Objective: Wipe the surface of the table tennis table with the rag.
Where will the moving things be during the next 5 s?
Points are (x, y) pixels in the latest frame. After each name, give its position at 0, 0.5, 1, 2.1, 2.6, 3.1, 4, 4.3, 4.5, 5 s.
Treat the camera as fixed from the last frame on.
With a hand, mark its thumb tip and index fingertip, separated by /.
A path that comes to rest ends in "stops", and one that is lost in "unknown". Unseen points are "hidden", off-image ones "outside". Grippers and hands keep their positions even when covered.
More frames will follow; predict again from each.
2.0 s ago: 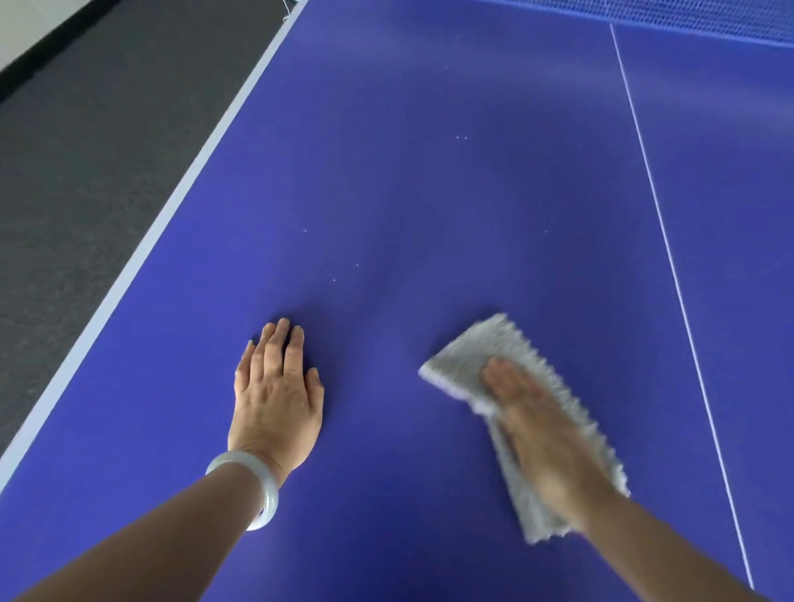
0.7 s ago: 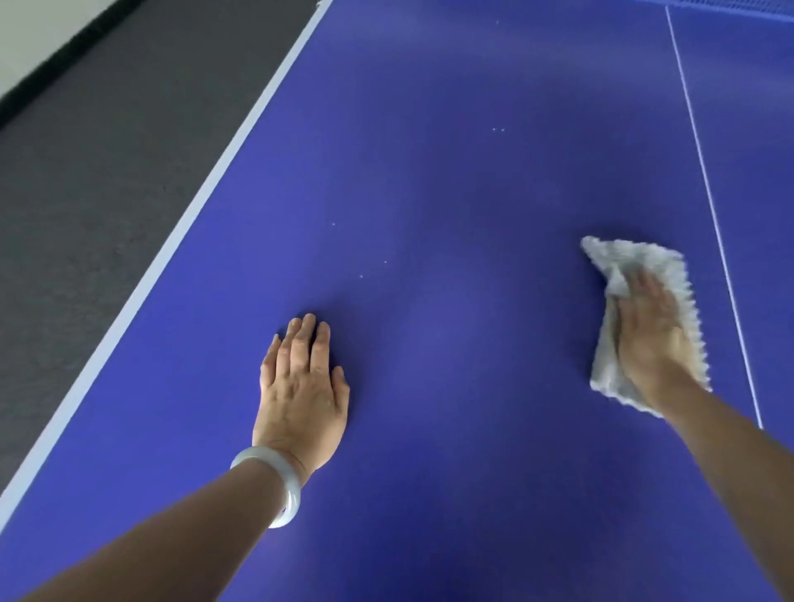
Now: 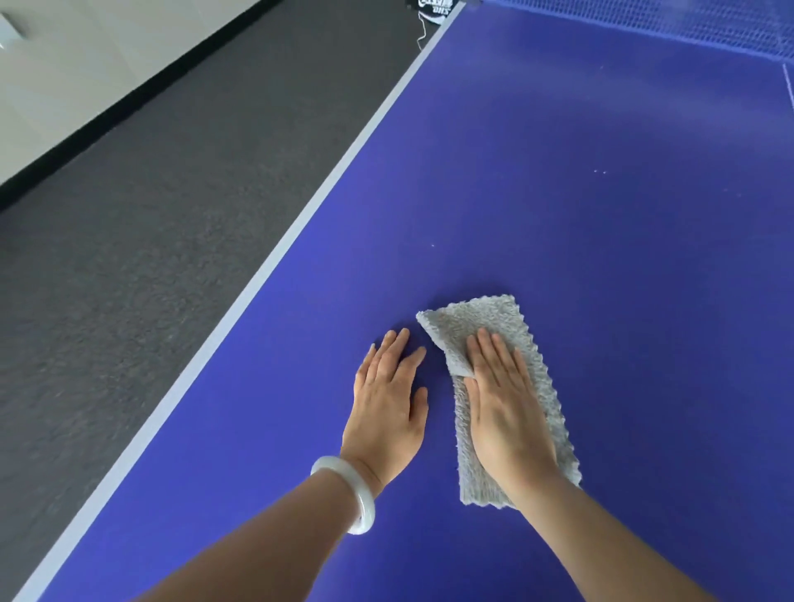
gray rag: (506, 397) (426, 434) (665, 425) (425, 438) (406, 405) (431, 452) (328, 371) (442, 267) (427, 245) (407, 227)
left hand: (416, 382)/(421, 345) (315, 386)/(315, 340) (311, 384)/(311, 342) (308, 351)/(329, 320) (337, 297)/(367, 276) (336, 301)/(366, 280) (380, 184)/(404, 185) stops
right hand: (475, 380)/(478, 342) (385, 415)/(404, 367) (638, 397)/(672, 382) (405, 396)/(443, 362) (407, 371)/(456, 363) (447, 416)/(499, 416) (350, 337)/(396, 356) (449, 236)/(488, 232) (425, 214)/(455, 203) (410, 199)/(443, 190)

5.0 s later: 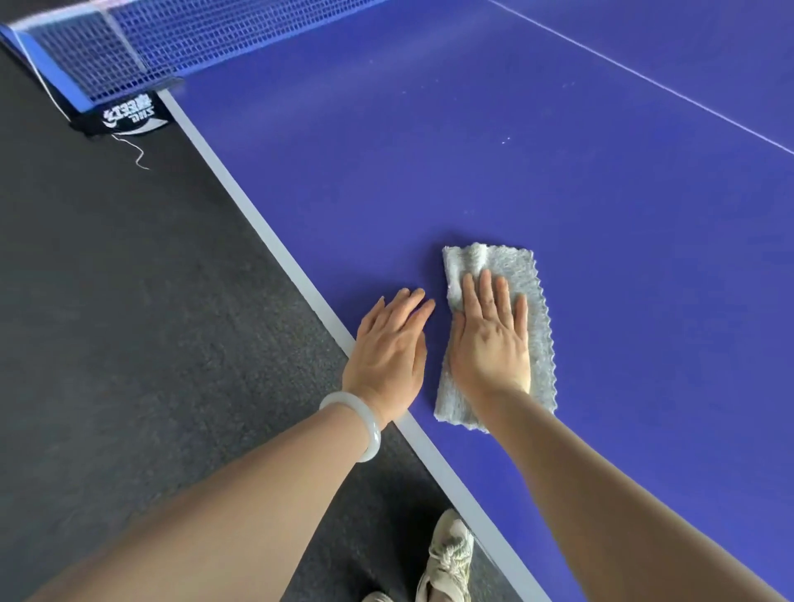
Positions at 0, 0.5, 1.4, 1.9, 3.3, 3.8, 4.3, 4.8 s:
gray rag: (495, 335) (442, 412) (488, 367) (605, 277) (538, 234) (607, 288) (657, 203) (760, 259)
left hand: (415, 331)/(427, 301) (343, 279)/(344, 250) (345, 289)/(349, 256) (432, 251)/(422, 229) (425, 263)/(425, 239) (500, 193)/(516, 172) (500, 189)/(511, 179) (499, 192)/(510, 182)
right hand: (465, 311)/(473, 272) (392, 397)/(392, 348) (447, 354)/(437, 316) (577, 252)/(602, 225) (513, 218)/(514, 195) (582, 273)/(590, 248) (638, 174)/(668, 160) (747, 231)/(787, 223)

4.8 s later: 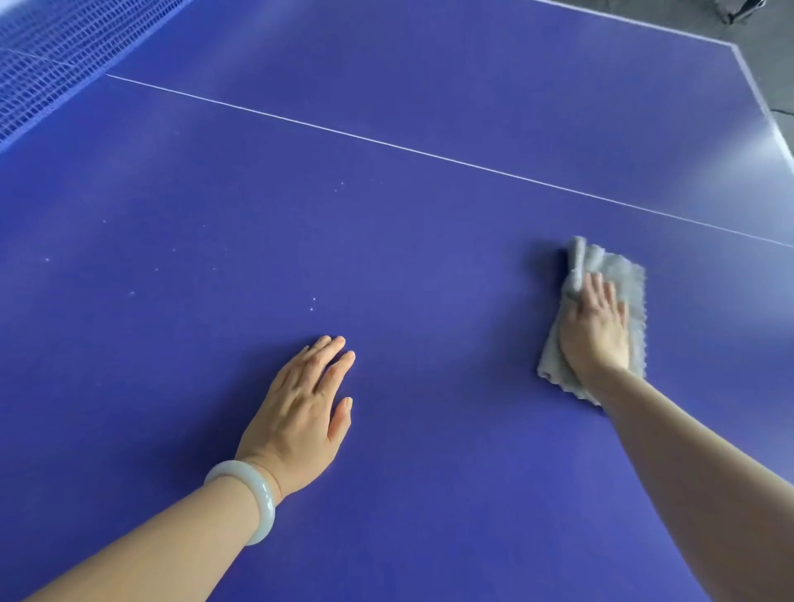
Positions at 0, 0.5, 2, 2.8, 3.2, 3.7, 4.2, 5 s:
gray rag: (597, 323) (590, 313) (487, 211) (381, 219) (397, 300) (460, 345) (487, 350) (429, 436)
left hand: (345, 396)/(345, 357) (343, 396)/(342, 357) (273, 327)/(256, 314) (251, 339)/(244, 303) (250, 339)/(243, 300) (252, 341)/(246, 305) (254, 341)/(246, 307) (134, 496)/(145, 441)
right hand: (576, 303)/(594, 277) (565, 290)/(595, 272) (462, 197)/(468, 174) (351, 202)/(344, 181) (359, 294)/(349, 264) (431, 331)/(420, 300) (453, 333)/(450, 300) (388, 420)/(389, 372)

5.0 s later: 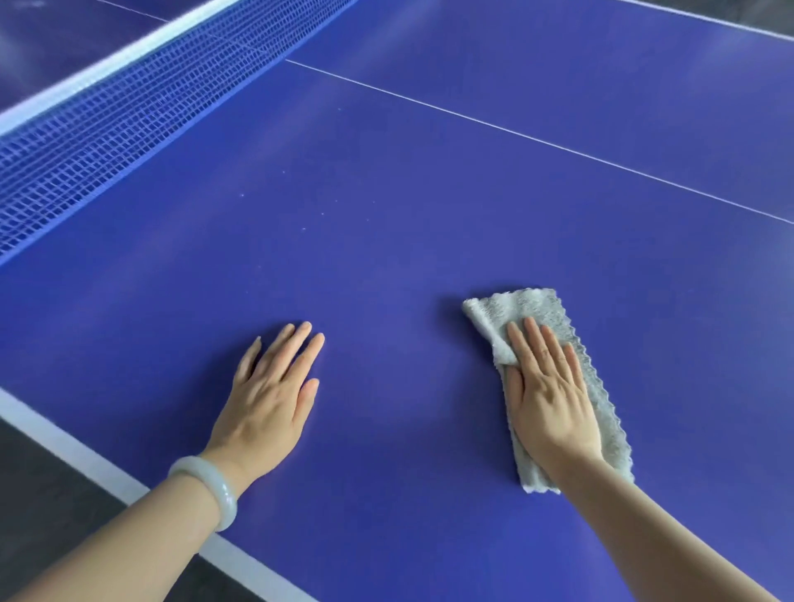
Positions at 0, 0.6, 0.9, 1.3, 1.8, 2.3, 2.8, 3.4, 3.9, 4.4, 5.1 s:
gray rag: (553, 386) (480, 439) (600, 509) (407, 528) (448, 573) (361, 491) (338, 469) (250, 382) (249, 415) (317, 345) (327, 307)
left hand: (308, 378)/(311, 341) (310, 377)/(316, 338) (311, 376)/(316, 336) (313, 375)/(316, 335) (312, 373)/(316, 334) (312, 374)/(316, 332) (142, 361)/(173, 333) (125, 363)/(159, 330) (128, 366)/(161, 331) (167, 328)/(190, 318) (250, 273)/(260, 242)
right hand: (516, 365)/(518, 325) (439, 416)/(444, 371) (572, 471)/(604, 436) (367, 498)/(390, 445) (412, 537)/(432, 478) (334, 447)/(387, 413) (314, 431)/(360, 393) (222, 354)/(257, 317) (227, 389)/(256, 349) (289, 326)/(309, 290) (289, 290)/(329, 263)

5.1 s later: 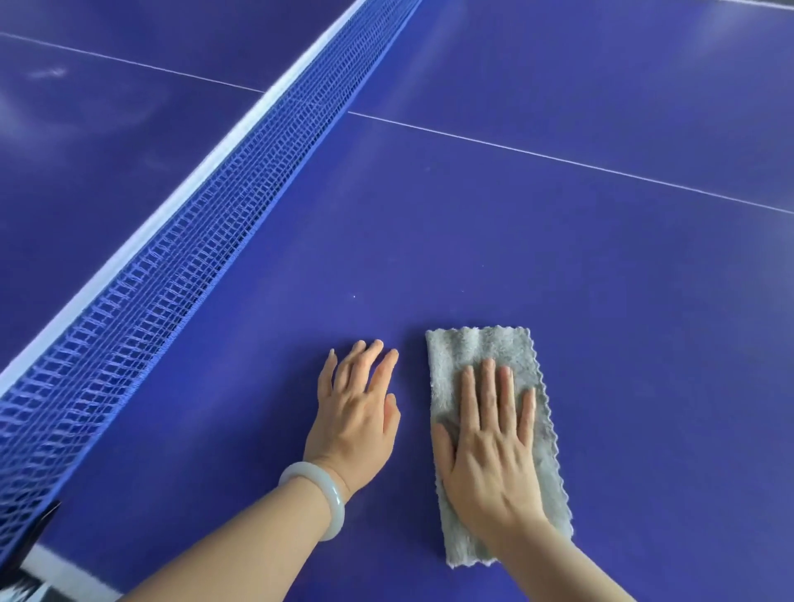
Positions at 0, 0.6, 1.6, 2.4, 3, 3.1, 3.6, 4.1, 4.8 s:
gray rag: (494, 441) (480, 365) (486, 377) (588, 363) (567, 333) (503, 275) (474, 261) (483, 264) (513, 230)
left hand: (386, 399)/(388, 357) (386, 398)/(381, 358) (490, 369)/(469, 328) (615, 366)/(624, 321) (576, 328)/(593, 293) (519, 266)/(524, 237) (496, 246)/(490, 224) (504, 252)/(511, 223) (534, 227)/(544, 204)
right hand: (445, 422)/(474, 375) (437, 369)/(426, 326) (645, 293)/(663, 273) (640, 291)/(663, 268) (633, 291)/(662, 265) (634, 290)/(663, 266) (621, 283)/(667, 262) (568, 221)/(605, 206) (565, 222)/(604, 206)

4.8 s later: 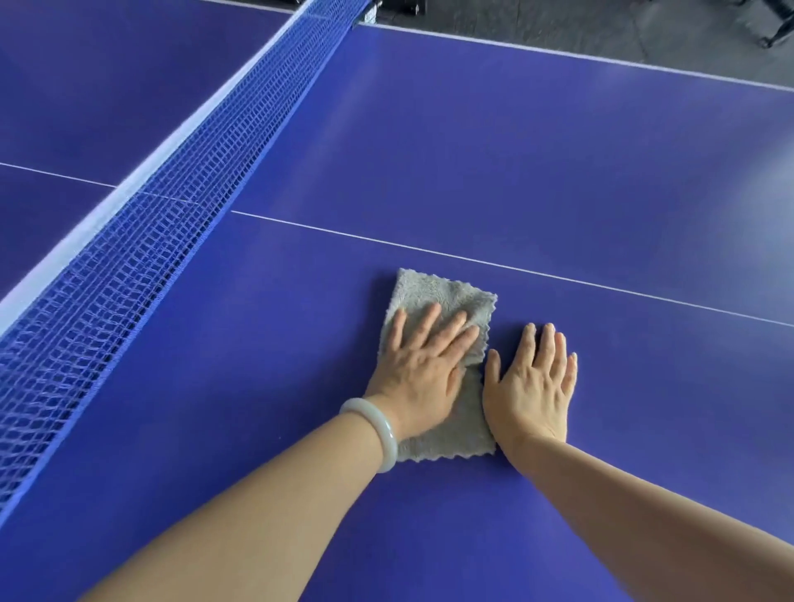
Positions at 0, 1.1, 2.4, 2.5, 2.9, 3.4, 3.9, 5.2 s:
gray rag: (438, 366) (316, 403) (221, 283) (208, 282) (228, 328) (272, 431) (276, 432) outside
left hand: (461, 367)/(472, 328) (345, 394)/(331, 344) (232, 276)/(236, 247) (212, 272)/(212, 246) (231, 323)/(246, 292) (286, 449)/(300, 400) (295, 443)/(304, 393) outside/(312, 592)
right hand: (498, 351)/(540, 325) (487, 353)/(531, 324) (394, 341)/(427, 309) (395, 343)/(428, 311) (394, 344)/(427, 310) (395, 343)/(428, 311) (428, 499)/(439, 449) (389, 498)/(431, 443)

